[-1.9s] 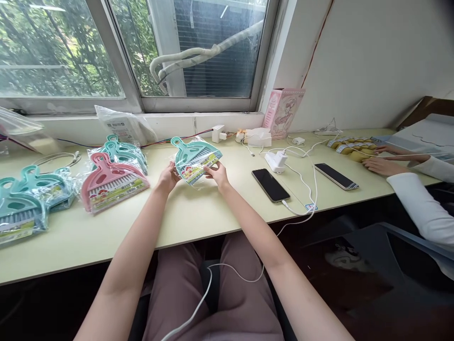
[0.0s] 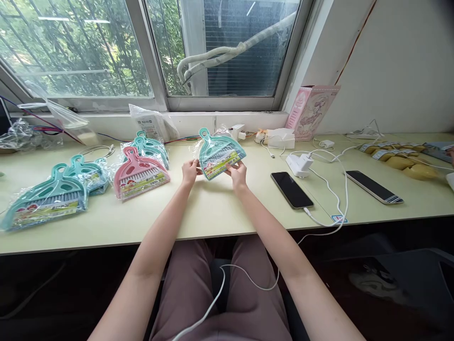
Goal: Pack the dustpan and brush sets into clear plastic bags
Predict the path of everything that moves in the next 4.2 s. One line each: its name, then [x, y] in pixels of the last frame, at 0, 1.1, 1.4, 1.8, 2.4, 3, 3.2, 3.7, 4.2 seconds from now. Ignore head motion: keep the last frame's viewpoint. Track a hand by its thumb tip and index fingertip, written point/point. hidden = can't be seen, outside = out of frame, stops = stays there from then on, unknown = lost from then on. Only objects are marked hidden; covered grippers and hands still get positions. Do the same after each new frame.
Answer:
teal dustpan: [219, 153] [204, 175] [212, 169] [218, 163] [231, 151] [217, 165] [215, 169] [217, 174] [217, 179]
teal hand brush: [219, 152] [205, 174] [212, 168] [219, 161] [232, 150] [217, 163] [216, 166] [217, 172] [216, 177]
colorful paper label: [223, 164] [221, 177] [230, 169] [240, 156] [255, 141] [243, 151] [251, 154] [256, 150] [262, 146]
clear plastic bag: [215, 150] [182, 185] [186, 176] [191, 173] [189, 160] [187, 148] stops
left hand: [198, 160]/[201, 164] [185, 159]/[179, 155] [177, 154]/[170, 149] [188, 159]/[185, 159] unknown
right hand: [225, 163]/[230, 157] [219, 174]/[218, 166] [225, 169]/[227, 162] [230, 163]/[235, 159] [241, 157]/[246, 156] [243, 165]/[242, 164] [254, 167]/[250, 164] [240, 162]/[239, 155] [221, 162]/[221, 169]

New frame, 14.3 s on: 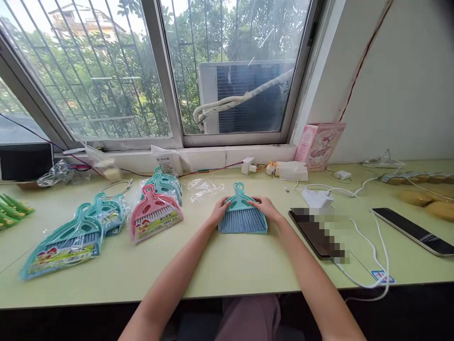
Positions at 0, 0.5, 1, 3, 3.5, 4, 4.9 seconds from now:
teal dustpan: [242, 214] [238, 214] [241, 214] [226, 194] [222, 193] [231, 192] [236, 193]
teal hand brush: [242, 211] [239, 212] [241, 212] [227, 193] [223, 192] [231, 192] [236, 192]
colorful paper label: hidden [274, 211] [274, 211] [257, 213] [253, 208] [248, 199] [243, 204]
left hand: [234, 201]/[234, 200] [234, 203]/[233, 203] [235, 204]/[234, 205] [223, 200]/[217, 193] [219, 198]/[213, 192] [227, 200]/[220, 191] [236, 208]/[225, 190]
right hand: [246, 202]/[245, 201] [242, 202]/[245, 206] [241, 203]/[246, 206] [260, 215]/[256, 206] [250, 211]/[252, 206] [247, 200]/[247, 201] [243, 204]/[244, 211]

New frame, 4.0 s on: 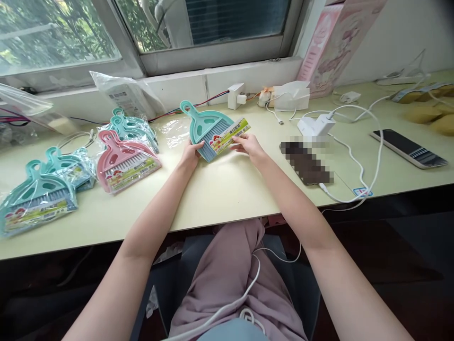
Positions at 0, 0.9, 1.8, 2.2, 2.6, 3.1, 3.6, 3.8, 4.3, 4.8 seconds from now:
teal dustpan: [211, 132] [217, 130] [235, 124] [227, 137] [217, 145] [207, 149] [209, 149] [213, 148] [220, 129] [231, 120]
teal hand brush: [211, 130] [216, 128] [234, 121] [226, 134] [217, 142] [208, 146] [209, 147] [212, 144] [219, 126] [230, 117]
colorful paper label: [230, 135] [224, 141] [240, 132] [233, 141] [226, 148] [218, 151] [218, 152] [221, 150] [227, 137] [237, 129]
clear plastic bag: [174, 131] [174, 131] [198, 135] [185, 136] [177, 138] [177, 132] [179, 122] [195, 127] [210, 114] [222, 109]
left hand: [206, 140]/[198, 130] [216, 147]/[202, 127] [202, 144]/[200, 135] [199, 147]/[193, 141] [182, 147]/[185, 144] [175, 140]/[175, 140] [186, 134]/[188, 135] [201, 140]/[204, 141] [201, 132]/[205, 134] [214, 134]/[217, 136]
right hand: [229, 137]/[230, 138] [225, 143]/[227, 150] [241, 135]/[245, 130] [237, 142]/[238, 137] [229, 145]/[229, 142] [223, 149]/[222, 145] [222, 149]/[222, 145] [223, 148]/[225, 143] [229, 136]/[233, 133] [238, 132]/[242, 126]

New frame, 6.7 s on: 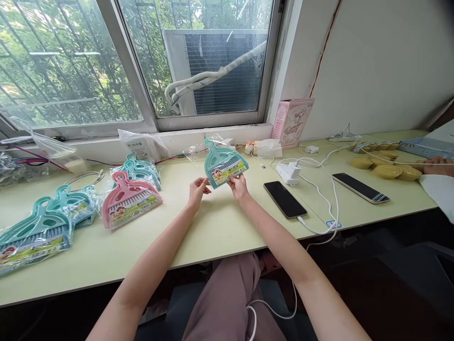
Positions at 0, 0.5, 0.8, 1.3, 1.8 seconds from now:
left hand: [210, 177]/[209, 183] [212, 181]/[212, 189] [212, 187]/[212, 191] [212, 187]/[212, 191] [204, 173]/[200, 169]

